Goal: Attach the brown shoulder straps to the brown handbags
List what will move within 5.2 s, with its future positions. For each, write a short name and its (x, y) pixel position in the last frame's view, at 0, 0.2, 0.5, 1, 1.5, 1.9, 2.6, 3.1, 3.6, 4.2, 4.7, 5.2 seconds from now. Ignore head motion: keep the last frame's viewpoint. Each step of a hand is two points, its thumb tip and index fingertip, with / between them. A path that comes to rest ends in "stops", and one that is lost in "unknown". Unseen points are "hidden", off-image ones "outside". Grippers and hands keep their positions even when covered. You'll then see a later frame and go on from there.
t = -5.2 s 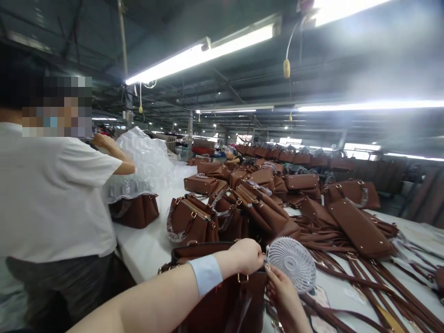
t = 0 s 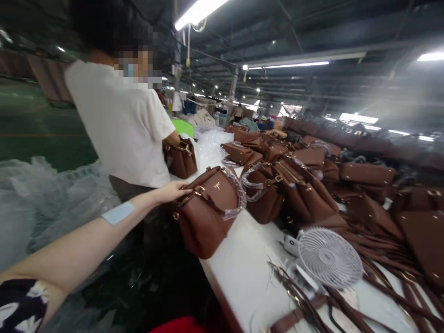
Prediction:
brown handbag: hidden (217, 227) (231, 232) (227, 238) (246, 266) (225, 253) (213, 255) (216, 263) (216, 263) (219, 266) (234, 258) (242, 247)
brown shoulder strap: (305, 305) (305, 305) (305, 305) (323, 332) (256, 236) (224, 215) (193, 216) (196, 221) (199, 223) (208, 223) (254, 240) (319, 289)

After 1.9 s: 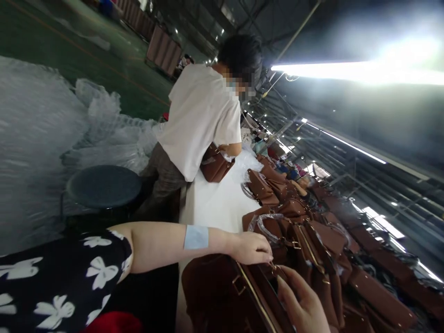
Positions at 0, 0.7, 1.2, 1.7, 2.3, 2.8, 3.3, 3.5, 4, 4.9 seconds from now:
brown handbag: (229, 296) (214, 287) (212, 297) (213, 298) (214, 303) (229, 304) (241, 297) stops
brown shoulder strap: (279, 279) (234, 247) (229, 250) (226, 251) (228, 253) (256, 299) outside outside outside outside
left hand: (269, 260)/(267, 265) (223, 231)/(220, 240) (224, 248)/(224, 243) (225, 249)/(224, 252) (226, 250)/(224, 251) (225, 231)/(223, 234) (232, 229)/(230, 218) outside outside outside
right hand: (277, 281)/(272, 271) (240, 247)/(238, 257) (235, 249)/(233, 258) (232, 247)/(231, 258) (232, 249)/(230, 261) (271, 329)/(267, 318) outside outside outside outside

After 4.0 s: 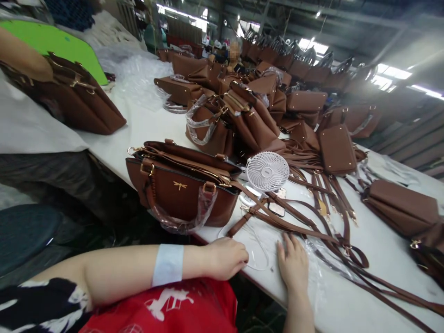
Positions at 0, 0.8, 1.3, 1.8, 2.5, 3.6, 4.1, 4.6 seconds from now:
brown handbag: (182, 187) (182, 187) (182, 187) (170, 198) (183, 186) (179, 186) (179, 186) (166, 190)
brown shoulder strap: (277, 222) (277, 222) (277, 222) (238, 200) (149, 151) (143, 157) (140, 156) (117, 160)
left hand: (244, 268)/(245, 265) (224, 250)/(226, 253) (175, 254)/(173, 255) (105, 175)/(111, 175) (139, 162)/(141, 160) (130, 160)/(140, 155) (123, 160)/(128, 164) (85, 138)/(108, 149)

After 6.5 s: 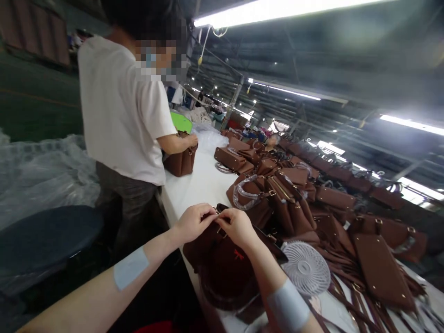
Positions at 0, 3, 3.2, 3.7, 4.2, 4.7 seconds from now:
brown handbag: (229, 264) (239, 256) stops
brown shoulder strap: (218, 216) (198, 323) outside outside (243, 317) (287, 279)
left hand: (216, 215)/(217, 219) (172, 289)/(178, 282) outside outside (251, 311)/(246, 329) (300, 266)/(286, 266)
right hand: (219, 217)/(217, 218) outside outside outside (262, 319)/(259, 302) (287, 283)/(280, 279)

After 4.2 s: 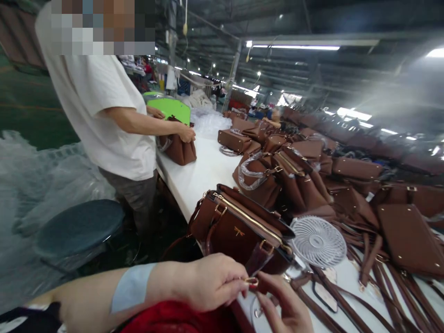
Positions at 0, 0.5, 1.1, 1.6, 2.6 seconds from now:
brown handbag: (239, 231) (239, 231) (240, 254) (233, 237) (227, 226)
brown shoulder strap: (243, 291) (293, 254) (297, 259) (289, 270) (288, 283)
left hand: (248, 287)/(244, 303) (307, 242)/(292, 242) (298, 258)/(287, 254) (286, 286)/(292, 273) (274, 282)/(286, 282)
right hand: (263, 292)/(261, 277) (293, 258)/(287, 254) (297, 264)/(290, 258) (291, 257)/(287, 258) (289, 249)/(289, 251)

